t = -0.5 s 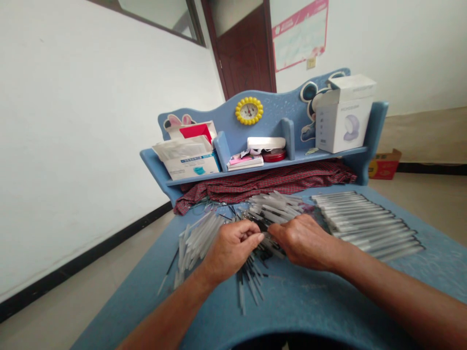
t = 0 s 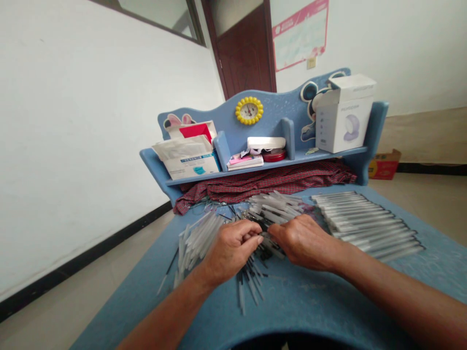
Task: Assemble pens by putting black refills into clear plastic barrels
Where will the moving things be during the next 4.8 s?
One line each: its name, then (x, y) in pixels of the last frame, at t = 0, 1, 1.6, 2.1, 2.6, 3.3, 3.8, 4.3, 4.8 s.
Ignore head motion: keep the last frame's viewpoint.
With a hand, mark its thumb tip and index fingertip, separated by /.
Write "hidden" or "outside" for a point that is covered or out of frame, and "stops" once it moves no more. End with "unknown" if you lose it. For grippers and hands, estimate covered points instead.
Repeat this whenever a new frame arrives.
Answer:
clear pen barrel with black end: (266, 234) (267, 234) (280, 209) (285, 213) (283, 216) (278, 207) (277, 219) (279, 231) (278, 235)
left hand: (260, 239)/(262, 237) (260, 239)/(263, 240) (243, 256)/(244, 264) (220, 264)/(228, 271) (229, 264)/(238, 263) (253, 244)/(258, 234) (262, 251)/(268, 246) (275, 261)/(279, 261) (274, 267)/(285, 260)
right hand: (284, 238)/(279, 240) (283, 238)/(278, 239) (281, 215)/(284, 219) (281, 203)/(291, 215) (277, 209)/(290, 220) (289, 191)/(295, 202) (279, 207)/(284, 214) (277, 231)/(284, 236) (278, 238)/(277, 242)

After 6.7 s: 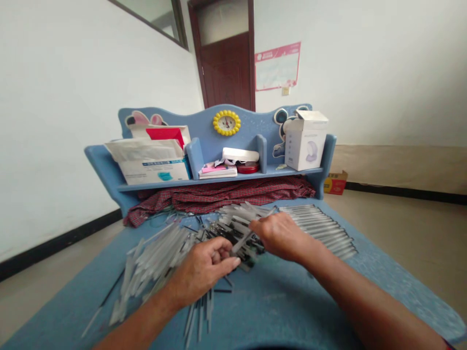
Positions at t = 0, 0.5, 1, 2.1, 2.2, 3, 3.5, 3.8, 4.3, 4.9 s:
left hand: (238, 259)/(232, 261) (214, 240)/(210, 246) (177, 257)/(174, 264) (197, 266)/(195, 273) (202, 260)/(201, 265) (229, 257)/(231, 257) (216, 292)/(219, 300) (215, 295)/(216, 307) (224, 271)/(228, 277) (197, 229)/(191, 217)
right hand: (263, 232)/(257, 233) (318, 225)/(315, 228) (301, 219)/(303, 224) (241, 262)/(246, 265) (243, 255)/(247, 258) (231, 261)/(227, 256) (249, 240)/(249, 241) (247, 243)/(247, 243) (250, 238)/(253, 240) (247, 251)/(256, 256)

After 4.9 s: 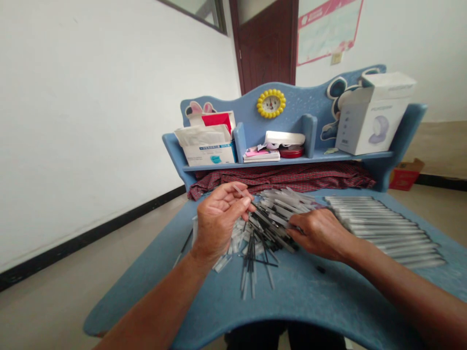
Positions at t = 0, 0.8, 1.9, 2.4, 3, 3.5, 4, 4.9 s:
small black pen plug: (320, 269) (320, 269) hidden (276, 212) (267, 205) (268, 206) (269, 209) hidden
right hand: (291, 229)/(300, 235) (291, 230)/(299, 236) (292, 218)/(301, 228) (291, 220)/(301, 231) (282, 238)/(294, 248) (282, 238)/(295, 247) (283, 239)/(296, 247) (282, 250)/(299, 254)

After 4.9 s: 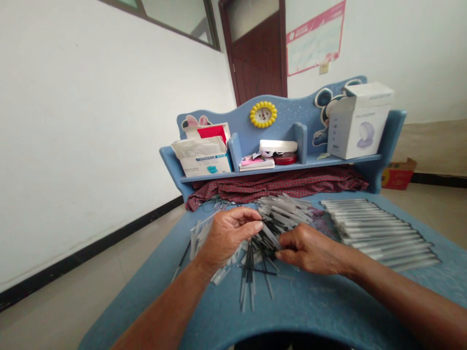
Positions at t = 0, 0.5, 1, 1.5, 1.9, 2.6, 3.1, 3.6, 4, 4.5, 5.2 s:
clear pen barrel with black end: (271, 236) (268, 231) (266, 227) (268, 226) (270, 229) (271, 231) (271, 233) (273, 237) (282, 249) (288, 262) (296, 253)
left hand: (262, 225)/(261, 221) (257, 218)/(257, 220) (252, 217)/(253, 217) (254, 217)/(255, 217) (255, 218)/(256, 218) (259, 222)/(259, 221) (260, 225)/(262, 224) (264, 229)/(265, 227) (263, 237)/(267, 234) (265, 245)/(269, 243) (217, 283)/(217, 286)
right hand: (280, 258)/(297, 261) (278, 248)/(285, 250) (273, 233)/(277, 244) (272, 226)/(279, 243) (270, 234)/(276, 238) (271, 237)/(276, 240) (270, 237)/(274, 240) (271, 242)/(278, 249) (273, 245)/(281, 257) (273, 256)/(284, 269) (279, 231)/(298, 245)

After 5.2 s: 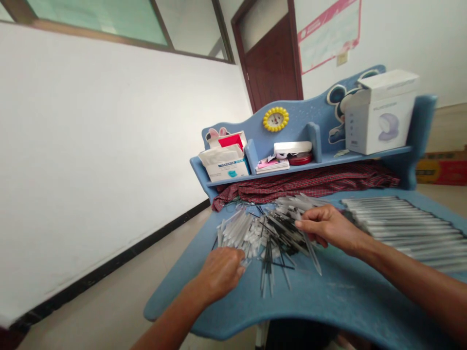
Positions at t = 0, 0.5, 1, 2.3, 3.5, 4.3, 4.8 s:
clear pen barrel with black end: (310, 246) (301, 234) (310, 212) (304, 237) (298, 218) hidden hidden
left hand: (241, 269)/(241, 273) (249, 262)/(249, 265) (291, 244)/(292, 246) (303, 262)/(302, 265) (295, 242)/(291, 249) (293, 241)/(291, 244) (282, 234)/(283, 243)
right hand: (293, 225)/(312, 239) (294, 222)/(307, 230) (313, 195)/(318, 201) (307, 235)/(308, 241) (301, 204)/(310, 210) (350, 204)/(341, 208) (392, 207)/(389, 207)

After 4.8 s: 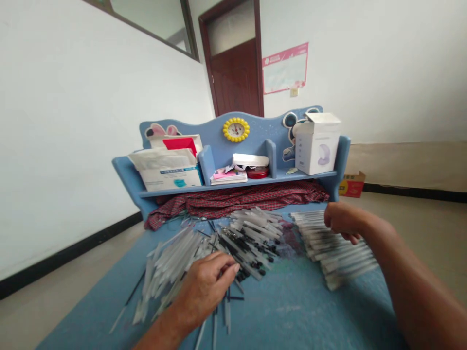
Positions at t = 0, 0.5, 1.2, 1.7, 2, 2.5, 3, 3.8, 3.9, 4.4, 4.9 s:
pen refill with clear end: hidden hidden hidden hidden hidden hidden hidden (209, 264) (211, 269) (220, 289) (225, 301)
left hand: (236, 264)/(237, 275) (198, 263)/(199, 276) (214, 260)/(211, 269) (216, 265)/(213, 275) (221, 268)/(217, 276) (227, 281)/(229, 285) (234, 304)/(234, 310) (224, 254)/(226, 253) (225, 259)/(227, 257) (233, 270)/(240, 270) (236, 275)/(245, 273)
right hand: (330, 225)/(327, 224) (306, 222)/(310, 227) (257, 271)/(261, 278) (262, 275)/(266, 282) (264, 261)/(266, 269) (259, 249)/(262, 255) (254, 248)/(251, 249) (256, 232)/(244, 235) (253, 236)/(243, 233) (254, 240)/(243, 228) (253, 247)/(242, 233)

